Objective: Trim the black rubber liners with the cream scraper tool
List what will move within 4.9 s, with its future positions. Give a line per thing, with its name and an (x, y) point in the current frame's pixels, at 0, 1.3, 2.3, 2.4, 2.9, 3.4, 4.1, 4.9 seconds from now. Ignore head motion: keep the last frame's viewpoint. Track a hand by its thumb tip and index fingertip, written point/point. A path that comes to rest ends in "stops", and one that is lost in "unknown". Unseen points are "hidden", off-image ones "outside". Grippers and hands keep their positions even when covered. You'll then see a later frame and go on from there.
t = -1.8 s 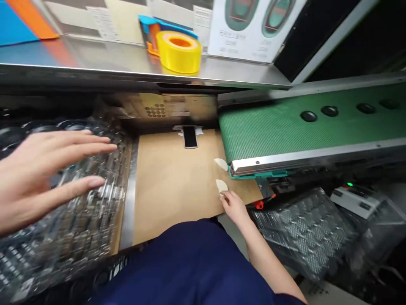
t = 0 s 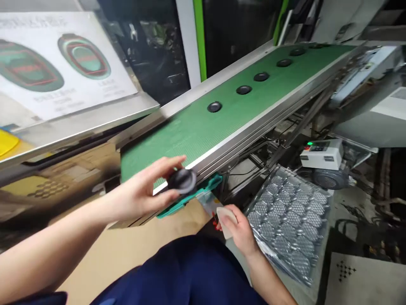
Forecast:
cream half-moon scraper: (226, 220) outside outside outside outside outside outside (70, 293)
black oval rubber liner: (182, 181) (61, 296) outside outside outside outside outside outside
left hand: (177, 190)/(185, 157) (41, 290)/(76, 260) (37, 282)/(44, 300) (34, 283)/(42, 302) (27, 285)/(36, 302) (21, 289)/(27, 297) (49, 282)/(68, 273) (56, 283)/(75, 274)
right hand: (222, 216)/(220, 215) outside outside outside outside outside outside (67, 304)/(76, 292)

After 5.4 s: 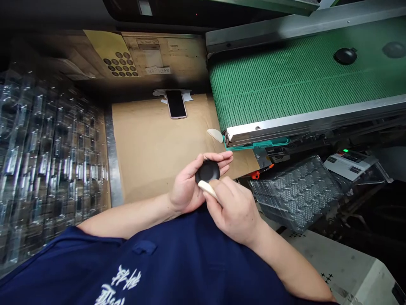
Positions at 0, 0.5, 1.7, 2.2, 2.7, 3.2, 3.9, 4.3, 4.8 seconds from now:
cream half-moon scraper: (207, 189) (219, 190) (215, 189) (219, 176) (245, 187) (216, 196) (210, 203) (201, 201) (202, 201)
black oval rubber liner: (207, 174) (210, 179) (211, 179) (212, 181) (208, 180) (212, 178) (215, 171) stops
left hand: (203, 154)/(222, 161) (194, 147)/(227, 166) (211, 163)/(234, 163) (209, 159)/(234, 160) (190, 147)/(236, 155) (193, 150)/(233, 166) (196, 145)/(232, 158) (195, 144)/(230, 166) (193, 142)/(232, 163)
right hand: (211, 190)/(209, 188) (215, 195)/(212, 188) (222, 187)/(217, 185) (223, 183)/(219, 178) (240, 186)/(242, 178) (216, 196)/(210, 191) (211, 208)/(196, 198) (201, 211)/(193, 190) (201, 213)/(191, 194)

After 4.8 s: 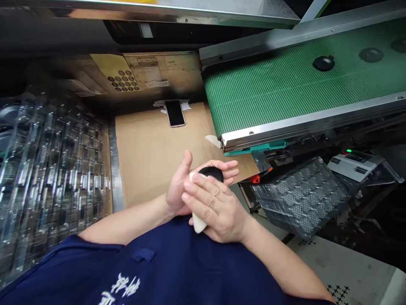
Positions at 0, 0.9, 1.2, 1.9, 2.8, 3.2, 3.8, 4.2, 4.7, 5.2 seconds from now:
cream half-moon scraper: (197, 206) (223, 225) (240, 219) (233, 217) (224, 204) (237, 207) (235, 206) (229, 203) (260, 201) (189, 219)
black oval rubber liner: (211, 177) (201, 175) (203, 180) (203, 183) (208, 189) (209, 187) (210, 189) (211, 190) (204, 186) (175, 191)
left hand: (188, 149)/(224, 167) (188, 145)/(225, 154) (183, 146)/(232, 158) (186, 149)/(229, 158) (210, 169)/(235, 169) (202, 159)/(235, 165) (205, 162)/(235, 165) (211, 170)/(235, 169) (192, 160)/(226, 159) (167, 172)/(188, 163)
right hand: (197, 218)/(185, 199) (221, 231)/(209, 212) (234, 221)/(230, 202) (224, 214)/(220, 199) (231, 202)/(216, 188) (231, 203)/(227, 188) (233, 204)/(223, 189) (231, 201)/(218, 187) (244, 199)/(253, 186) (190, 221)/(177, 217)

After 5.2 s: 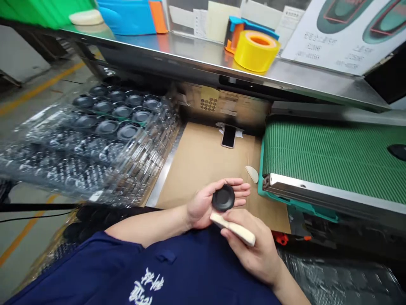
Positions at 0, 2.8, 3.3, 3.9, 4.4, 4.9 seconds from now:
cream half-moon scraper: (233, 229) (240, 220) (322, 260) (342, 269) (305, 239) (278, 210)
black oval rubber liner: (398, 152) (398, 152) (398, 152) outside (306, 173) (249, 194)
left hand: (224, 180)/(243, 182) (180, 94)/(181, 92) (379, 160)/(377, 144) outside (335, 173)/(324, 166) (242, 162)/(279, 179)
right hand: (230, 231)/(226, 220) (242, 220)/(237, 215) (320, 262)/(317, 251) (336, 267)/(337, 266) (302, 241)/(300, 234) (271, 212)/(273, 201)

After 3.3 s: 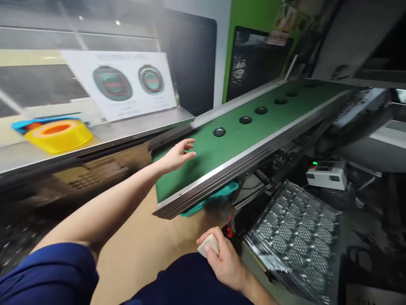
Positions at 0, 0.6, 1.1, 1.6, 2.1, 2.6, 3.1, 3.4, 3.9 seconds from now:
cream half-moon scraper: (209, 246) (231, 232) (193, 241) (132, 255) (120, 262) (113, 272) (105, 280) (109, 275) (120, 273)
black oval rubber liner: (219, 132) (218, 135) (139, 205) (116, 259) (116, 259) (111, 259) (112, 261) (116, 260) (113, 260)
left hand: (195, 154)/(195, 143) (224, 138)/(219, 127) (145, 195)/(147, 191) (96, 235)/(131, 222) (108, 243)/(131, 222) (107, 244)/(111, 244) (97, 239)/(114, 247) (101, 241)/(118, 248) (94, 236)/(113, 243)
right hand: (208, 248)/(203, 242) (227, 235)/(227, 234) (191, 246)/(188, 241) (132, 261)/(123, 252) (118, 265)/(119, 262) (108, 275)/(113, 270) (106, 276)/(111, 273) (107, 276)/(111, 273) (113, 279)/(112, 275)

